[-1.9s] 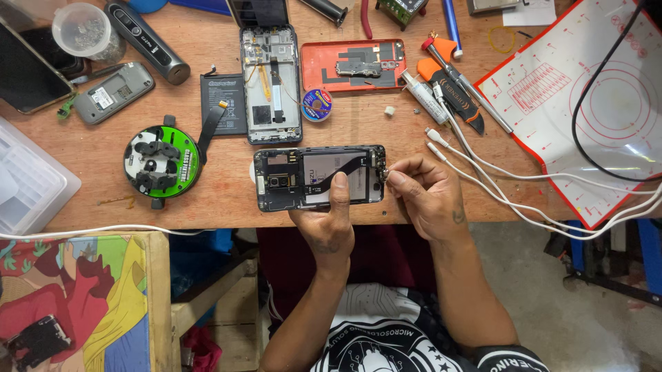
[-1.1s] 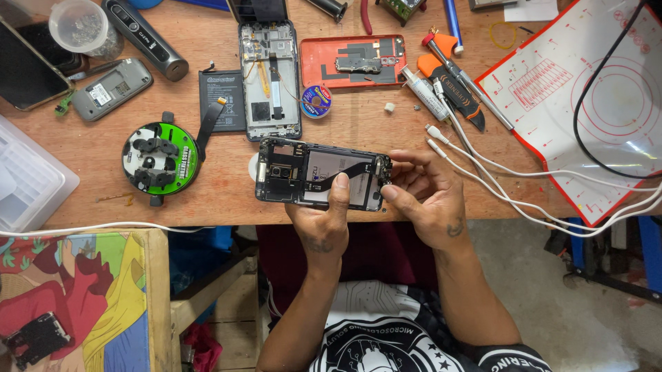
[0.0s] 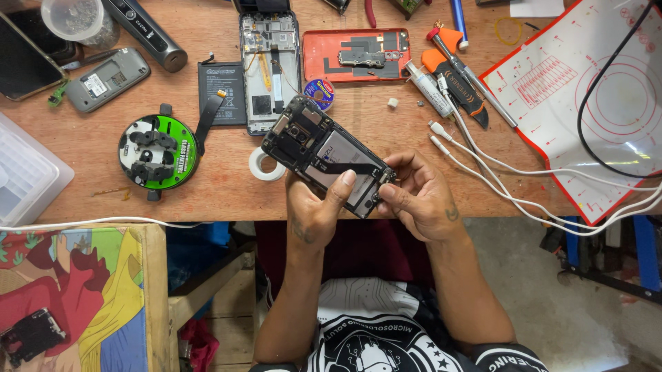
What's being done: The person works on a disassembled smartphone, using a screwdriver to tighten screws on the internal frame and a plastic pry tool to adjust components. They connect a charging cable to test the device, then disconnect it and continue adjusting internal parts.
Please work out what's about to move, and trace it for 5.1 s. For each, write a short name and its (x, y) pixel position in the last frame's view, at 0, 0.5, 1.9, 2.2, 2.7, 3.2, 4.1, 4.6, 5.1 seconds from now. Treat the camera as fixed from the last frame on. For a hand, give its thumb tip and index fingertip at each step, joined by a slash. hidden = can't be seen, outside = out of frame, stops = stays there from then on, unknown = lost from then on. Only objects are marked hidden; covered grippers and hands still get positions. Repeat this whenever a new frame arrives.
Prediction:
opened black smartphone with battery exposed: (328, 156) (338, 137) (348, 127) stops
left hand: (350, 175)/(350, 164) (368, 188)/(362, 145) (369, 183)/(368, 138) (369, 181)/(367, 139) (369, 184)/(367, 134) (365, 187)/(366, 138) (369, 184)/(368, 141) stops
right hand: (386, 188)/(388, 163) (392, 187)/(385, 164) (385, 180)/(385, 156) (390, 184)/(395, 151) (394, 176)/(395, 158) (392, 176)/(395, 158) (395, 182)/(395, 161) (390, 181)/(393, 158) (389, 178)/(395, 159)

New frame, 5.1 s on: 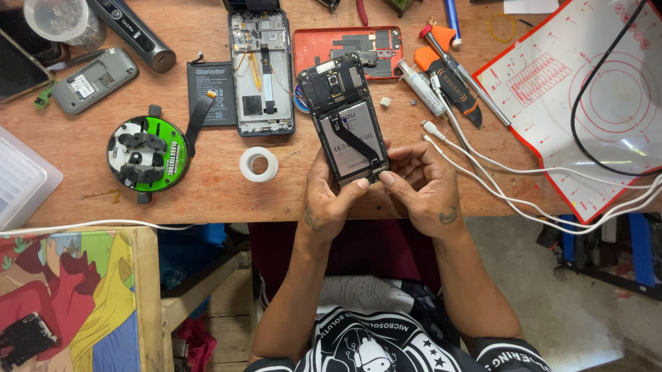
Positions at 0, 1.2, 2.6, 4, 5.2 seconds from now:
opened black smartphone with battery exposed: (343, 122) (346, 125) (341, 123) (357, 109) (347, 114)
white charging cable: (512, 205) (512, 205) (512, 205) (524, 197) (520, 187)
left hand: (366, 182)/(363, 135) (365, 185)/(365, 140) (366, 175)/(361, 137) (395, 159)/(386, 126) (393, 162)/(380, 131)
right hand: (385, 176)/(390, 155) (384, 171)/(393, 157) (382, 177)/(388, 160) (415, 179)/(425, 165) (408, 181)/(419, 176)

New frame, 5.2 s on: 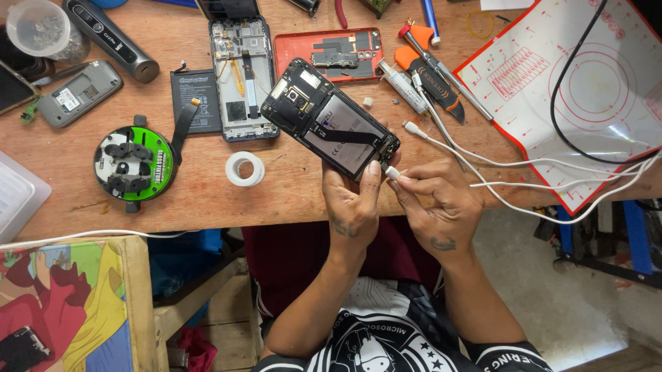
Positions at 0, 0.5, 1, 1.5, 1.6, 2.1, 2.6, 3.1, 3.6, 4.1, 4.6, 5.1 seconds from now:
opened black smartphone with battery exposed: (330, 120) (331, 122) (330, 125) (332, 122) (332, 122) (340, 120) (341, 123) (337, 123) (337, 124) (334, 127) (339, 130) (339, 130)
white charging cable: (502, 184) (500, 186) (505, 187) (511, 191) (512, 194) (523, 199) (521, 200) (516, 195) stops
left hand: (376, 165)/(363, 135) (379, 165)/(377, 144) (379, 166)/(364, 143) (381, 161)/(364, 137) (382, 165)/(363, 137) (389, 163)/(371, 132) (389, 164)/(373, 132) (387, 162)/(375, 136) (384, 165)/(371, 140) (379, 165)/(365, 147) (383, 170)/(373, 156) (383, 169)/(374, 156)

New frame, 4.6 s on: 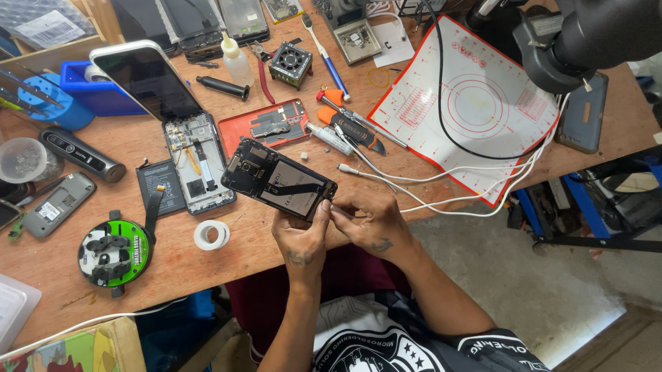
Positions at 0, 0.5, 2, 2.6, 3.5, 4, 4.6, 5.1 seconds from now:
opened black smartphone with battery exposed: (279, 180) (279, 180) (275, 189) (277, 189) (276, 189) (272, 187) (294, 172) (296, 174)
white charging cable: (437, 203) (431, 200) (430, 202) (436, 200) (435, 201) (433, 202) (435, 173) (437, 174)
left hand: (325, 204)/(315, 194) (325, 202)/(316, 194) (321, 201)/(320, 205) (324, 202)/(325, 201) (324, 203)/(323, 201) (319, 202)/(323, 205) (303, 201)/(289, 192) (306, 202)/(290, 191)
right hand: (332, 212)/(333, 204) (334, 214)/(336, 206) (332, 212)/(336, 201) (337, 211)/(338, 202) (333, 212)/(337, 201) (326, 213)/(328, 194) (340, 198)/(332, 186) (338, 198)/(332, 190)

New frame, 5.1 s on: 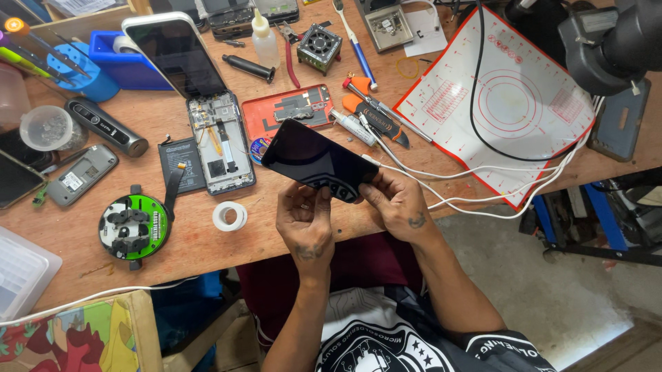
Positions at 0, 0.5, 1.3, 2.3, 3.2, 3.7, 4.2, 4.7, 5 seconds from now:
opened black smartphone with battery exposed: (320, 161) (318, 163) (299, 186) (293, 195) (315, 191) (325, 195) stops
white charging cable: (468, 173) (465, 174) (455, 191) (477, 204) (471, 175) stops
red-capped precision screwdriver: (363, 95) (363, 95) (363, 95) (363, 95) (363, 95) (363, 95) (359, 92) (364, 73) (363, 116)
left hand: (328, 191)/(313, 178) (326, 187)/(307, 168) (350, 195)/(341, 188) (326, 204)/(324, 194) (298, 208)/(261, 175) (313, 227)/(283, 186) (314, 224)/(278, 176) (313, 226)/(279, 178) (314, 225)/(283, 179)
right hand: (360, 190)/(354, 181) (361, 188)/(361, 174) (354, 202)/(355, 192) (397, 166)/(400, 154) (351, 218)/(343, 159) (362, 212)/(345, 168) (357, 95)/(359, 86) (362, 79)/(360, 71) (342, 124)/(355, 110)

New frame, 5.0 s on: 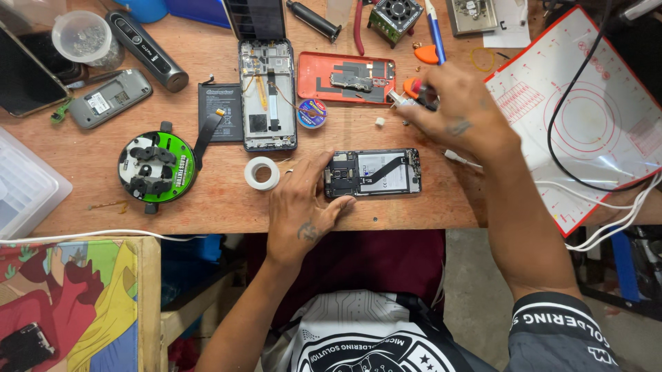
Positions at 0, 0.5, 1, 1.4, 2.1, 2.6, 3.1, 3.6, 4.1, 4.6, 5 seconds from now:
red-capped precision screwdriver: (426, 99) (480, 34) (457, 62) (370, 125) (359, 131) stops
white flux syringe: (405, 105) (465, 36) (443, 73) stops
right hand: (407, 102)/(424, 90) (458, 44)/(479, 44) (445, 77)/(445, 83) (356, 136)/(365, 85) (342, 135)/(348, 94) (338, 139)/(343, 100) (345, 161)/(343, 115) (346, 141)/(338, 113) (356, 144)/(355, 104) (346, 143)/(343, 111) (346, 140)/(347, 104)

